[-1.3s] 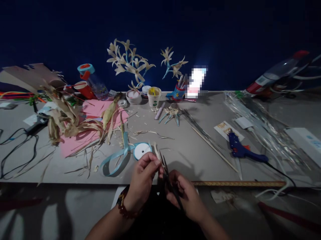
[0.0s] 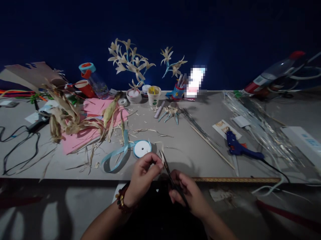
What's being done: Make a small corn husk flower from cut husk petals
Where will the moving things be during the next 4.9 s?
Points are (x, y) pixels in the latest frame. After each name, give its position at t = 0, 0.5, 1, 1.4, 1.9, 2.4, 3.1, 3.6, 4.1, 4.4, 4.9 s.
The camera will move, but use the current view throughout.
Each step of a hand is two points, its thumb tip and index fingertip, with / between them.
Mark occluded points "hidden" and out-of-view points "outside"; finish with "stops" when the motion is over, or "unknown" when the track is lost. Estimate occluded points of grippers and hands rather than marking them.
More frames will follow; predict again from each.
black-handled scissors: (170, 177) (171, 174) (170, 166) (171, 163) (173, 158) (192, 151) (179, 166) (168, 165) stops
small pale corn husk petal strip: (161, 157) (163, 157) (163, 150) (164, 147) (162, 153) (173, 158) (163, 149) (161, 152) stops
left hand: (162, 162)/(160, 166) (163, 160)/(161, 165) (163, 154)/(162, 158) (165, 150)/(162, 154) (165, 151)/(162, 155) (175, 159)/(169, 163) (164, 151)/(162, 156) (160, 153)/(159, 157) stops
right hand: (168, 190)/(172, 186) (167, 184)/(171, 183) (165, 176)/(173, 177) (166, 172)/(174, 174) (170, 164)/(181, 167) (187, 158)/(195, 157) (171, 175)/(181, 173) (163, 174)/(174, 174) (163, 173)/(175, 175) (162, 174)/(175, 176) (163, 176)/(175, 178)

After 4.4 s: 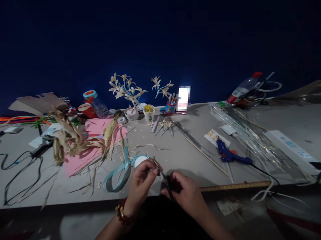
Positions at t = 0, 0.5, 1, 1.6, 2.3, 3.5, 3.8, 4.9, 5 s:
black-handled scissors: (165, 179) (166, 180) (165, 180) (165, 180) (164, 180) (189, 163) (187, 162) (186, 165) (186, 165)
small pale corn husk petal strip: (157, 167) (158, 167) (157, 167) (157, 166) (157, 169) (159, 172) (156, 173) (159, 176) (159, 176)
right hand: (161, 187)/(173, 188) (161, 190)/(174, 190) (160, 189)/(173, 190) (159, 189)/(172, 189) (160, 194)/(173, 192) (190, 165)/(197, 168) (190, 169)/(195, 167) (161, 177)/(164, 180) (161, 177)/(163, 179)

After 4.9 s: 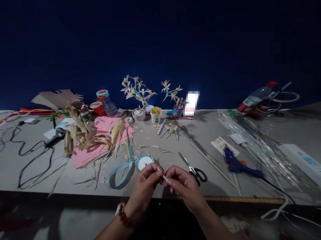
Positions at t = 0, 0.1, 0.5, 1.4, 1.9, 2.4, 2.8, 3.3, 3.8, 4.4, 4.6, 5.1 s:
black-handled scissors: (191, 169) (191, 169) (191, 169) (197, 168) (175, 183) (172, 184) (172, 185) (172, 186) (172, 186) (193, 172) (199, 172) (195, 165)
small pale corn husk petal strip: (164, 177) (164, 177) (164, 175) (160, 167) (163, 170) (162, 172) (161, 173) (161, 173) (162, 173) (160, 171) (161, 171) (164, 173)
left hand: (162, 171)/(161, 174) (162, 172)/(161, 175) (163, 171)/(161, 176) (160, 168)/(159, 174) (162, 171)/(162, 177) (162, 173)/(160, 180) (161, 173)/(159, 179) (161, 174)/(160, 180) (162, 173)/(160, 180) (160, 172)/(158, 177) (161, 170)/(159, 174) (163, 172)/(161, 176)
right hand: (165, 178)/(168, 181) (165, 177)/(167, 181) (166, 178)/(168, 181) (200, 175)/(202, 176) (175, 198)/(181, 195) (172, 198)/(178, 195) (170, 199)/(177, 196) (171, 200)/(180, 198) (171, 198)/(181, 199) (194, 180)/(198, 181) (204, 176)/(209, 179) (172, 182)/(171, 181)

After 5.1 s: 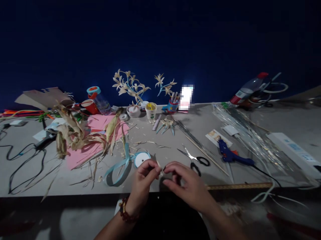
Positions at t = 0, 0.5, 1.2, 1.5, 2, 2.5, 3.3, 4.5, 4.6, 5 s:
small pale corn husk petal strip: (161, 169) (163, 173) (163, 170) (163, 170) (165, 169) (166, 167) (162, 167) (166, 172) stops
left hand: (160, 168)/(158, 172) (159, 171)/(163, 171) (161, 169)/(161, 174) (159, 170)/(159, 175) (163, 169)/(164, 174) (164, 169)/(165, 171) (159, 166)/(161, 169) (162, 170)/(166, 175) stops
right hand: (168, 177)/(168, 175) (166, 170)/(167, 181) (166, 169)/(166, 173) (168, 171)/(166, 175) (170, 170)/(167, 174) (172, 170)/(169, 172) (173, 171)/(170, 172) (170, 169)/(168, 172) (172, 168)/(170, 171) (171, 170)/(167, 169)

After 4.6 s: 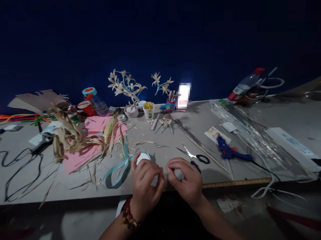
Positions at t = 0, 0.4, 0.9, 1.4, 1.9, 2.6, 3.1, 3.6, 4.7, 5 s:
small pale corn husk petal strip: (163, 173) (164, 172) (161, 173) (156, 174) (159, 174) (162, 177) (164, 181) (167, 182) stops
left hand: (160, 170)/(164, 175) (160, 169)/(164, 174) (157, 170)/(161, 173) (155, 170)/(158, 174) (155, 170)/(158, 174) (150, 171)/(155, 166) (164, 180)/(161, 182) (160, 177)/(161, 178) (167, 181)/(163, 183) (164, 181)/(162, 183)
right hand: (170, 167)/(168, 170) (169, 169)/(166, 168) (178, 166)/(176, 162) (183, 161)/(180, 163) (174, 164)/(172, 167) (164, 182)/(166, 181) (164, 180)/(168, 183) (169, 180)/(171, 181) (168, 182)/(171, 183) (175, 175)/(174, 178)

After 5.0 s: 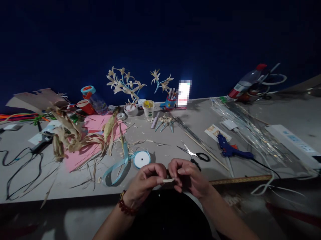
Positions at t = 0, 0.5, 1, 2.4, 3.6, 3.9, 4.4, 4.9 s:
black-handled scissors: (191, 153) (191, 153) (191, 153) (191, 153) (191, 153) (191, 153) (196, 157) (175, 172)
small pale corn husk petal strip: (168, 181) (168, 180) (165, 179) (163, 167) (163, 169) (157, 166) (153, 163) (154, 160)
left hand: (164, 179)/(162, 181) (165, 180)/(161, 181) (160, 179)/(157, 181) (162, 171)/(161, 169) (163, 167)/(161, 169) (158, 166)/(156, 169) (153, 164)/(152, 167) (153, 161)/(152, 164)
right hand: (175, 173)/(174, 176) (170, 177)/(172, 178) (171, 174)/(174, 176) (167, 167)/(168, 170) (166, 171)/(166, 174) (185, 164)/(183, 161) (200, 163)/(203, 165) (175, 182)/(180, 178)

